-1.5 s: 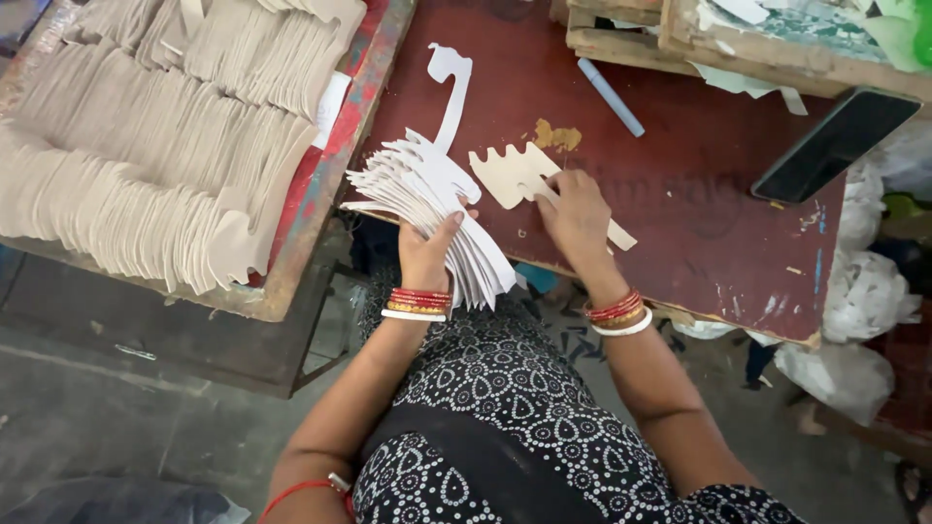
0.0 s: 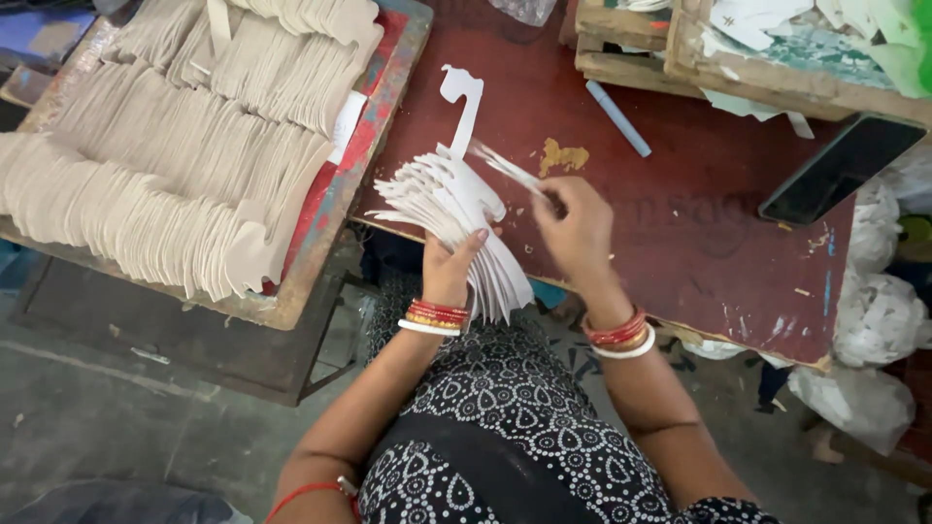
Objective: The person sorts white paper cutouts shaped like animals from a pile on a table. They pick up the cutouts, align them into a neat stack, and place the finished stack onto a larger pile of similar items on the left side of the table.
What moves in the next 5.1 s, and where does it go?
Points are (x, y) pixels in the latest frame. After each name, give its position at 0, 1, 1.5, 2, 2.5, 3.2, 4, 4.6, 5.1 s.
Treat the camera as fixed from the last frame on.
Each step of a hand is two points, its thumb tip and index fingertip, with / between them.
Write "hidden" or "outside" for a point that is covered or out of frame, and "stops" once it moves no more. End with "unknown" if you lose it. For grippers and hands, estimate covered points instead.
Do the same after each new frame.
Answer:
stack of white paper cutouts: (456, 226) (513, 176) (504, 186) (503, 197) (499, 203) (520, 195) stops
left hand: (484, 233)/(471, 206) (520, 224)/(528, 181) (515, 220)/(512, 168) (532, 229)/(529, 181) (531, 228)/(524, 177) (516, 232)/(501, 164) (513, 254)/(517, 230) (517, 246)/(514, 212) (521, 256)/(509, 189)
right hand: (536, 196)/(542, 186) (554, 223)/(566, 141) (564, 224)/(560, 179) (552, 214)/(581, 133) (552, 220)/(557, 184) (560, 237)/(568, 199) (559, 228)/(575, 191) stops

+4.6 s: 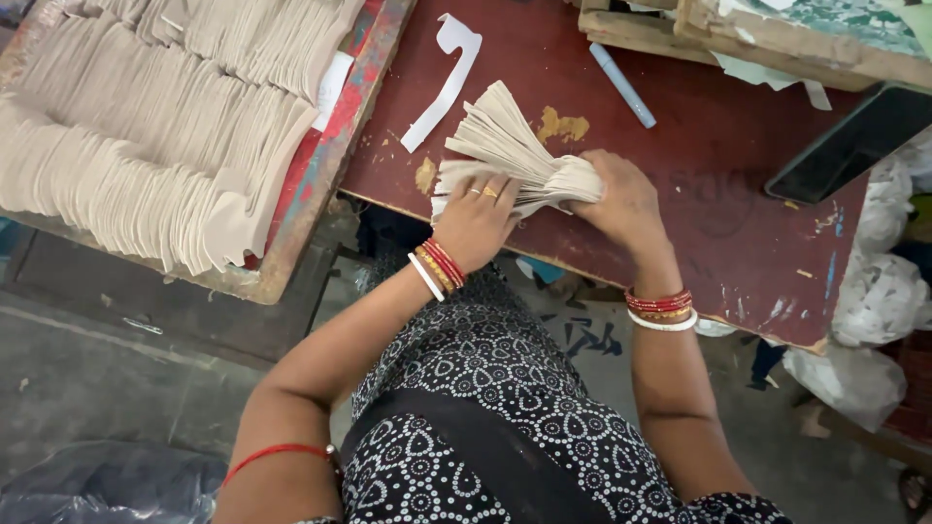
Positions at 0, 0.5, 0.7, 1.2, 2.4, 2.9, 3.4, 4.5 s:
stack of white paper cutouts: (517, 164) (518, 166) (521, 165) (517, 166) outside outside hidden hidden
white long-necked paper cutout: (453, 82) (453, 82) (453, 82) (453, 82) (453, 82) (453, 82) (453, 82) (305, 194)
left hand: (517, 222)/(515, 186) (521, 233)/(510, 162) (511, 234)/(501, 162) (551, 183)/(563, 154) (350, 38)/outside (333, 33)/outside (241, 107)/(202, 57) (368, 165)/(366, 155)
right hand: (564, 202)/(581, 162) (565, 205)/(580, 160) (565, 203)/(581, 158) (575, 208)/(582, 176) outside outside outside (364, 152)/(352, 130)

